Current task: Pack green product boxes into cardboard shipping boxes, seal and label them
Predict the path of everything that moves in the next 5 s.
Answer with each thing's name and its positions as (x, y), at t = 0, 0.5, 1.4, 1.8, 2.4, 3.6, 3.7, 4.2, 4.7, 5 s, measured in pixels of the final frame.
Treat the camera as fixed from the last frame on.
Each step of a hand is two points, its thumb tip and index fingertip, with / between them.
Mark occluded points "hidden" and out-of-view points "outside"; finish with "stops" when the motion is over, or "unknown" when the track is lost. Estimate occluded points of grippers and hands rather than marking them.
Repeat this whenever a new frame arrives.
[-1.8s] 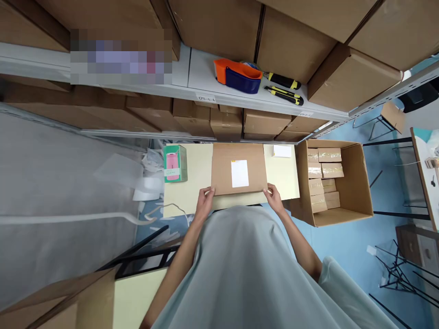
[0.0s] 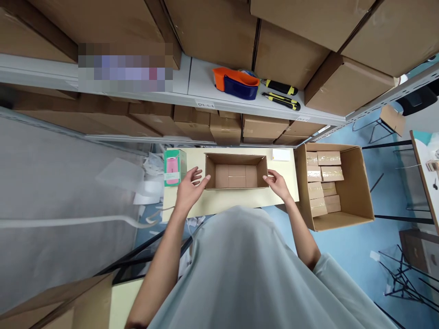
small cardboard shipping box: (236, 172) (234, 173) (166, 249) outside outside outside outside outside outside outside
left hand: (207, 176)/(198, 168) (192, 178)/(190, 173) outside/(107, 319) outside outside outside outside outside outside outside
right hand: (263, 176)/(264, 171) (273, 176)/(273, 181) (217, 200)/(223, 199) outside/(130, 304) outside outside outside outside outside outside

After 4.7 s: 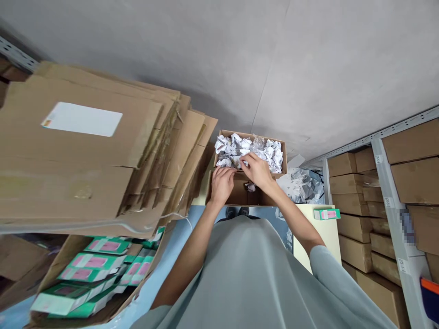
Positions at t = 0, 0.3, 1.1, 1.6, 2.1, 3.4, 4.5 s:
small cardboard shipping box: (240, 190) (241, 193) (242, 191) (244, 188) (245, 192) (241, 190) (329, 258)
crumpled white paper ball: hidden (218, 145) (253, 190) (255, 185) stops
crumpled white paper ball: hidden hidden hidden hidden (240, 147) (324, 271) (324, 271)
left hand: (233, 173)/(239, 171) (231, 174)/(239, 172) (233, 174)/(239, 173) (234, 173)/(238, 172) (233, 173)/(239, 173) (214, 191)/(207, 178) (302, 228)/(301, 217)
right hand: (240, 161)/(237, 161) (213, 150)/(219, 136) (249, 197)/(252, 181) (258, 165)/(260, 156) (241, 155)/(240, 147) (275, 195)/(278, 193) (360, 307)/(353, 309)

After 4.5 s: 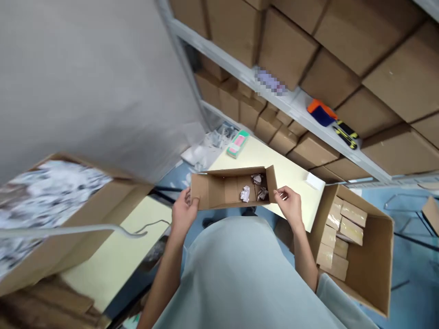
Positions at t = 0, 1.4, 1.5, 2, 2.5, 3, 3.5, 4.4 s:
small cardboard shipping box: (235, 187) (276, 177) stops
green and pink product box: (237, 143) (238, 143) (238, 144) (238, 146) (254, 143) (278, 181) (274, 183) (83, 265)
left hand: (197, 196)/(193, 186) (238, 151)/(232, 141) (237, 153)/(229, 142) (238, 154)/(230, 147) (245, 151)/(244, 137) (266, 178)/(277, 170) (263, 179)/(274, 173) (257, 162)/(254, 153)
right hand: (274, 191)/(275, 196) (267, 145)/(268, 143) (257, 140)/(258, 138) (253, 139)/(254, 138) (278, 144)/(283, 133) (296, 189)/(300, 175) (291, 190)/(292, 184) (304, 184)/(305, 185)

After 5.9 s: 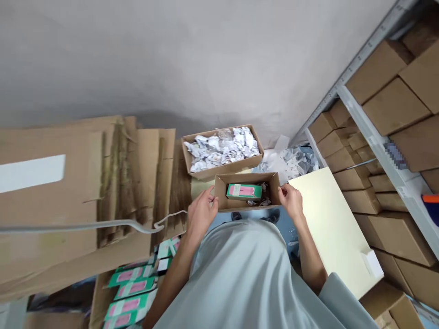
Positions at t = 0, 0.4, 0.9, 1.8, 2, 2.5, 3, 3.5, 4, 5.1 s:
small cardboard shipping box: (247, 191) (220, 187) (219, 185) (218, 185) (218, 185) (218, 185) (218, 185) (218, 185) (218, 185) (221, 188)
crumpled white paper ball: hidden hidden hidden (201, 162) (197, 160) (215, 184) (224, 190) hidden hidden (287, 207)
crumpled clear plastic wrap: hidden hidden hidden hidden hidden (201, 171) (209, 190) (214, 187) (219, 184) (273, 207)
left hand: (216, 198)/(215, 187) (185, 199)/(184, 188) (185, 176)/(181, 167) (197, 168)/(201, 160) (196, 165)/(198, 158) (207, 184)/(212, 175) (207, 195)/(209, 185) (205, 195)/(209, 185) (207, 188)/(212, 182) (191, 201)/(189, 208)
right hand: (280, 188)/(280, 194) (249, 178)/(251, 182) (238, 163)/(241, 166) (205, 163)/(204, 163) (202, 162)/(201, 159) (222, 185)/(216, 180) (230, 189)/(223, 185) (230, 190)/(226, 180) (223, 190)/(219, 182) (257, 183)/(258, 188)

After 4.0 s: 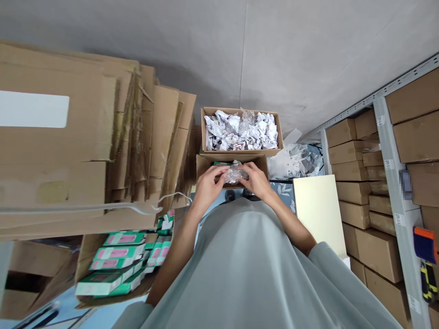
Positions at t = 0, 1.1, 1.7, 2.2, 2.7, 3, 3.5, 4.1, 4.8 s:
small cardboard shipping box: (232, 172) (236, 175) (305, 215) (340, 241) (348, 240) (349, 243) (351, 241) (348, 242) (344, 237)
crumpled clear plastic wrap: (235, 172) (265, 196) (265, 196) (265, 196) (265, 196) (265, 196) (265, 196) (265, 196) hidden
left hand: (225, 173)/(229, 168) (204, 181)/(201, 188) (284, 195)/(280, 197) (328, 217)/(323, 216) (336, 216)/(333, 213) (336, 218)/(336, 212) (335, 223)/(337, 219) (330, 230)/(332, 218) (333, 217)/(334, 210)
right hand: (238, 178)/(234, 169) (271, 179)/(271, 184) (320, 242)/(315, 245) (341, 268)/(335, 269) (348, 264)/(342, 265) (355, 261)/(355, 260) (356, 252)/(355, 250) (355, 255)/(346, 251) (336, 253)/(339, 251)

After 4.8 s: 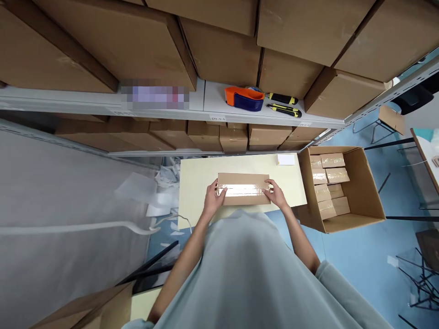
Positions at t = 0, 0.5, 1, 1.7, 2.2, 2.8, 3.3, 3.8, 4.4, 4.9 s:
orange and blue tape dispenser: (245, 99) (245, 99) (245, 99) (241, 100) (243, 148) (244, 190) (242, 198) (240, 201) (237, 202) (235, 208)
left hand: (225, 188)/(219, 180) (225, 186)/(218, 180) (229, 163)/(225, 150) (237, 118)/(239, 106) (242, 164)/(243, 159) (242, 204)/(239, 195) (222, 198)/(224, 192) (222, 204)/(226, 197) (219, 203)/(222, 192) (218, 205)/(218, 192)
right hand: (264, 190)/(264, 182) (264, 188)/(264, 181) (259, 167)/(262, 157) (252, 110)/(247, 99) (245, 159)/(246, 155) (243, 199)/(242, 194) (244, 210)/(249, 204) (244, 214)/(251, 210) (241, 215)/(249, 211) (233, 218)/(246, 214)

